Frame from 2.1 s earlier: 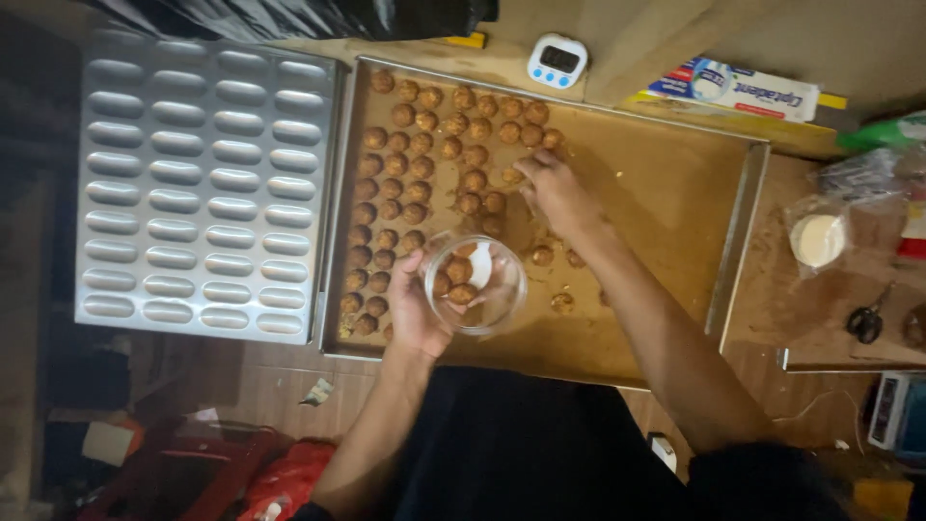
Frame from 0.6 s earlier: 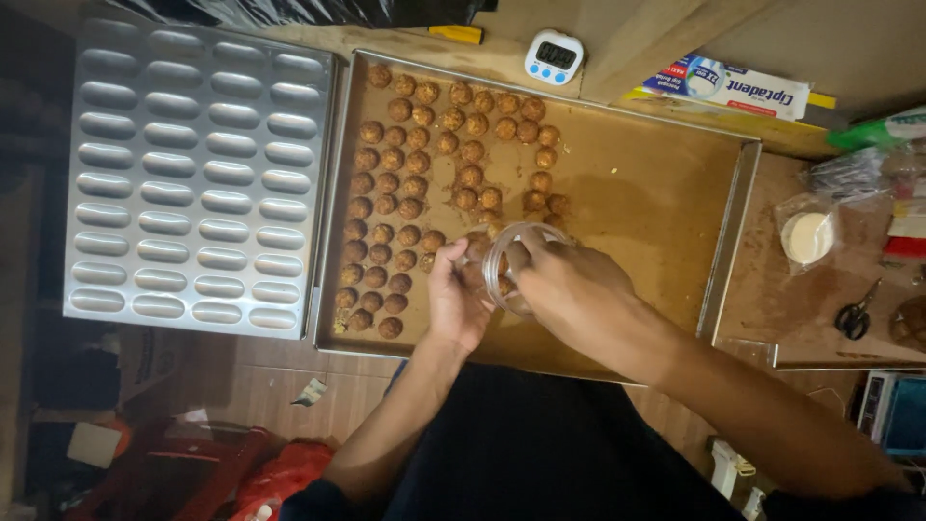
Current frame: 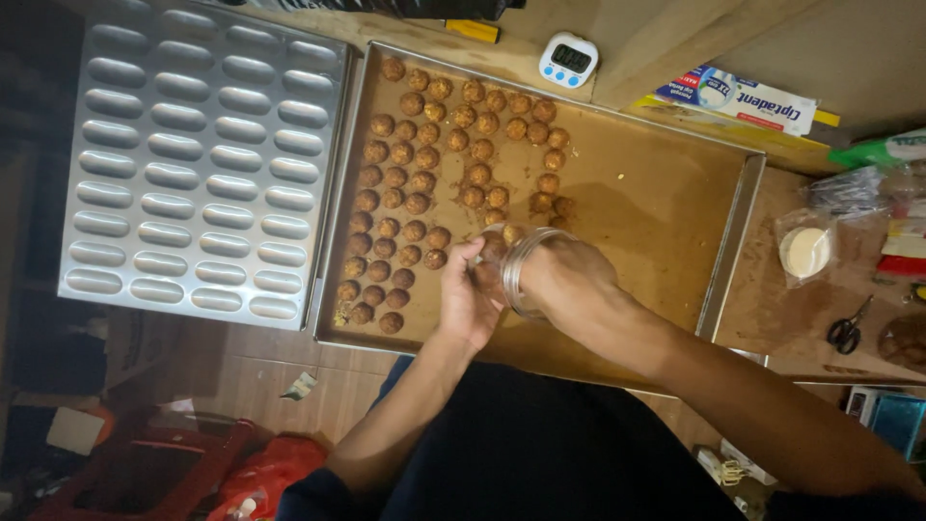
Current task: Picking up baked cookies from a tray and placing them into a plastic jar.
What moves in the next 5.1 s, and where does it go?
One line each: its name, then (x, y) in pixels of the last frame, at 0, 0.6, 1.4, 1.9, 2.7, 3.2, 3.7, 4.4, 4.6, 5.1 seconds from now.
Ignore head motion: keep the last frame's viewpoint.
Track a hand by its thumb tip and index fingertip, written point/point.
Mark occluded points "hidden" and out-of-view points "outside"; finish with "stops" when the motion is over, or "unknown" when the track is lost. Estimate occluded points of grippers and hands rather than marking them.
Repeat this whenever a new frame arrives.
clear plastic jar: (524, 269) (527, 273) (409, 249) (453, 271) (468, 273) (502, 277) (509, 279) (512, 279) (512, 280) (503, 281)
round golden-brown cookie: hidden hidden (509, 290) (511, 296) (571, 272) hidden hidden hidden hidden hidden
left hand: (474, 240)/(506, 232) (469, 236)/(505, 226) (353, 229)/(394, 204) (397, 235)/(439, 218) (410, 240)/(448, 225) (450, 244)/(478, 238) (457, 246)/(487, 235) (461, 246)/(487, 240) (460, 248)/(484, 247) (449, 241)/(483, 234)
right hand: (516, 283)/(507, 262) (563, 300)/(556, 274) (535, 298)/(528, 271) (508, 314)/(508, 291) (568, 293)/(574, 262) (517, 304)/(516, 266) (506, 291)/(484, 271) (492, 282)/(480, 267) (501, 289)/(482, 266) (585, 315)/(576, 283)

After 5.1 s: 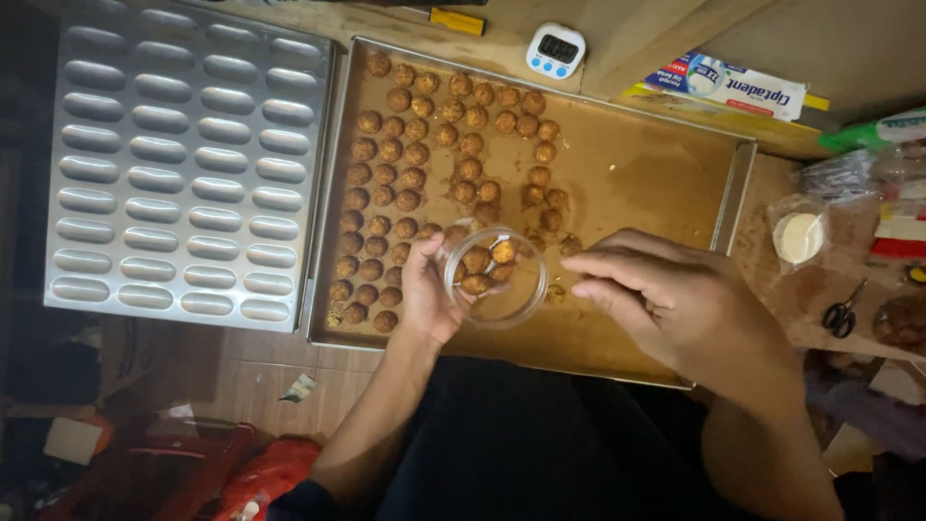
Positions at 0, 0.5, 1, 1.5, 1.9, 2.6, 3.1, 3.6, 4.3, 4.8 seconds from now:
clear plastic jar: (492, 274) (500, 274) (499, 274) (452, 258) (401, 252) (403, 251) (414, 251) (423, 253) (474, 278) (502, 274)
round golden-brown cookie: (602, 286) (602, 286) (602, 286) (602, 286) (602, 286) (602, 286) (602, 286) (611, 289) (623, 265) (547, 288)
left hand: (436, 235)/(470, 227) (445, 240)/(471, 239) (448, 241)/(480, 234) (397, 226)/(434, 208) (346, 232)/(391, 210) (350, 231)/(389, 209) (361, 229)/(400, 206) (371, 229)/(413, 208) (420, 240)/(457, 227) (451, 237)/(488, 228)
right hand: (573, 303)/(563, 272) (529, 316)/(511, 287) (520, 315)/(511, 293) (646, 226)/(646, 248) (596, 267)/(598, 237) (564, 255)/(582, 239) (609, 257)/(611, 245) (602, 300)/(606, 279) (640, 285)/(627, 249) (541, 318)/(535, 270)

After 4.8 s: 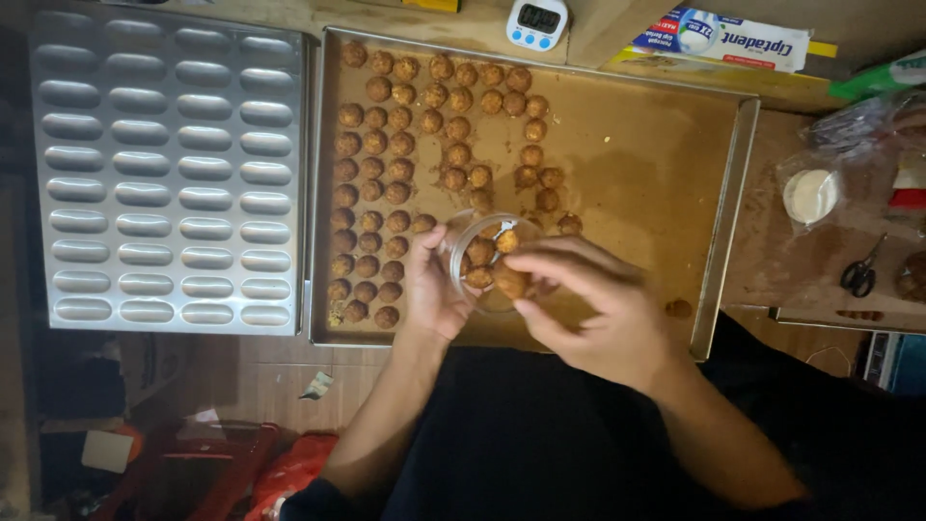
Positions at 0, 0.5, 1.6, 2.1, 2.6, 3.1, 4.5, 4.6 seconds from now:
clear plastic jar: (492, 260) (510, 268) (506, 272) (414, 244) (413, 247) (430, 250) stops
round golden-brown cookie: (511, 278) hidden hidden (387, 245) (388, 246) (403, 249) stops
left hand: (436, 226)/(476, 213) (454, 235)/(476, 246) (451, 232)/(493, 225) (359, 223)/(403, 205) (357, 226)/(401, 207) (374, 226)/(419, 209) stops
right hand: (524, 306)/(514, 256) (503, 289)/(471, 251) (521, 309)/(499, 284) (646, 211)/(651, 196) (589, 248)/(587, 239) (552, 278)/(559, 261) (554, 268)/(559, 259) (560, 260)/(565, 251)

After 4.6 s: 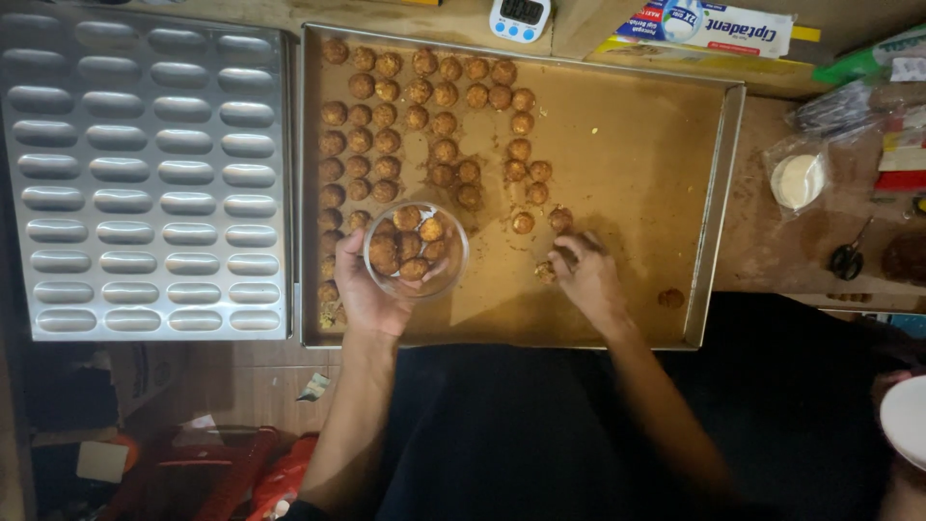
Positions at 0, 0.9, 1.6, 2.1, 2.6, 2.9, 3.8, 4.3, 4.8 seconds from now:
clear plastic jar: (415, 249) (413, 249) (412, 246) (419, 245) (451, 253) (481, 262) (496, 265) (460, 260) (439, 254)
round golden-brown cookie: (383, 253) (382, 253) (381, 250) (387, 249) (419, 250) hidden hidden hidden hidden
round golden-brown cookie: (537, 192) (539, 194) (530, 195) (531, 196) (564, 213) (534, 270) hidden hidden hidden
left hand: (354, 229)/(404, 209) (353, 228)/(403, 207) (352, 225)/(402, 207) (357, 222)/(408, 204) (388, 224)/(432, 207) (422, 230)/(453, 228) (442, 231)/(478, 221) (404, 229)/(441, 213) (380, 226)/(424, 211)
right hand: (551, 256)/(556, 247) (539, 205)/(543, 187) (526, 206)/(529, 182) (545, 198)/(534, 180) (575, 223)/(565, 192) (539, 285)/(533, 240) (501, 279)/(490, 262) (635, 214)/(644, 189) (597, 201)/(596, 199)

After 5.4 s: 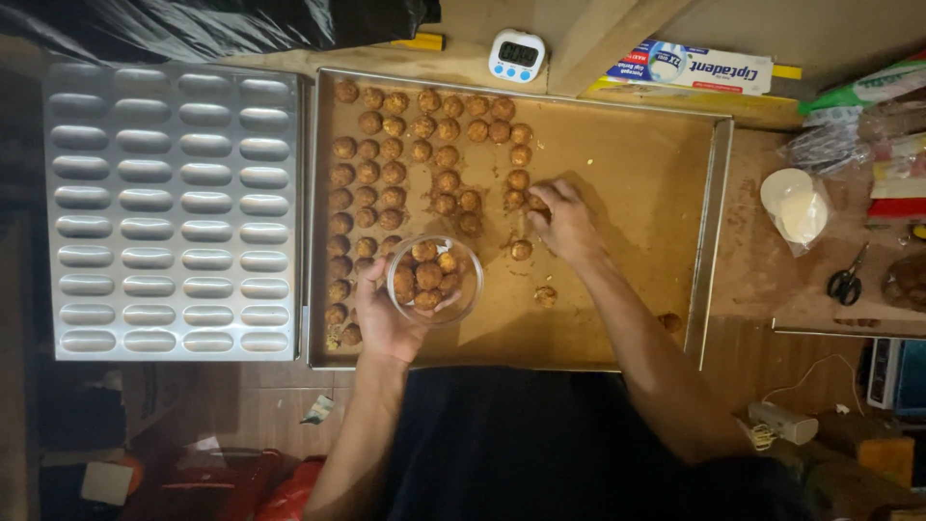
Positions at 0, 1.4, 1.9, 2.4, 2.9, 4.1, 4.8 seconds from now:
clear plastic jar: (434, 279) (446, 279) (456, 284) (475, 291) (485, 292) (498, 292) (502, 294)
round golden-brown cookie: (537, 200) (546, 210) (551, 217) hidden hidden hidden hidden
left hand: (376, 260)/(424, 244) (388, 255)/(430, 240) (393, 258)/(436, 242) (414, 262)/(449, 249) (426, 266)/(458, 255) (435, 263)/(466, 250) (442, 262)/(478, 248)
right hand: (533, 216)/(530, 189) (559, 212)/(543, 197) (563, 232)/(556, 199) (466, 308)/(479, 289) (470, 291)/(480, 273) (485, 288)/(483, 271) (519, 318)/(487, 276)

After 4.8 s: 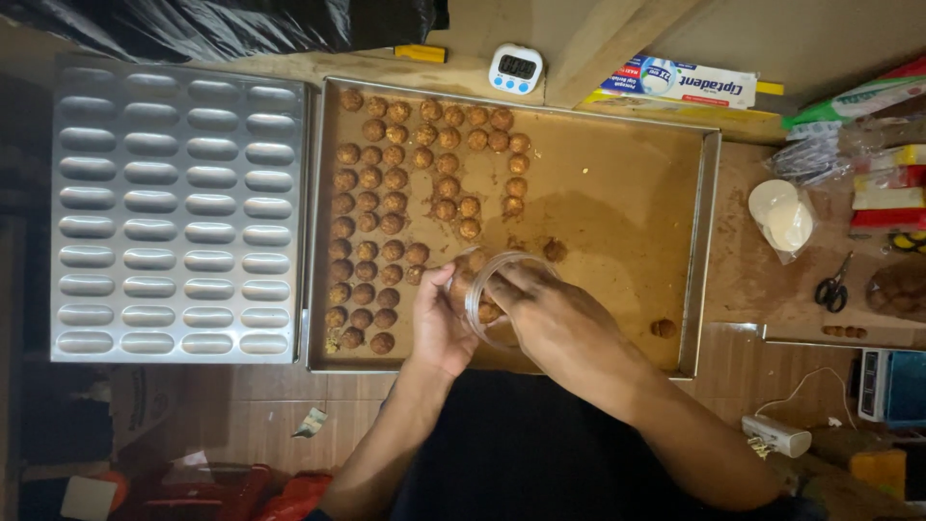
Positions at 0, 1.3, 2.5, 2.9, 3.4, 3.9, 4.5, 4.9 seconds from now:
clear plastic jar: (505, 298) (418, 293) (408, 297) (411, 296) (413, 296) (423, 297) (434, 292) (443, 297)
round golden-brown cookie: (512, 205) (512, 205) (505, 206) (506, 207) (508, 208) (516, 232) (532, 240) (541, 236)
left hand: (447, 266)/(481, 253) (361, 259)/(410, 237) (346, 268)/(391, 242) (350, 268)/(393, 244) (352, 266)/(395, 242) (359, 264)/(403, 238) (373, 267)/(427, 234) (382, 268)/(434, 238)
right hand: (524, 319)/(492, 278) (543, 231)/(539, 204) (508, 215)/(496, 193) (514, 220)/(498, 197) (518, 224)/(500, 198) (529, 238)/(513, 219) (554, 245)/(533, 219) (565, 241)/(548, 212)

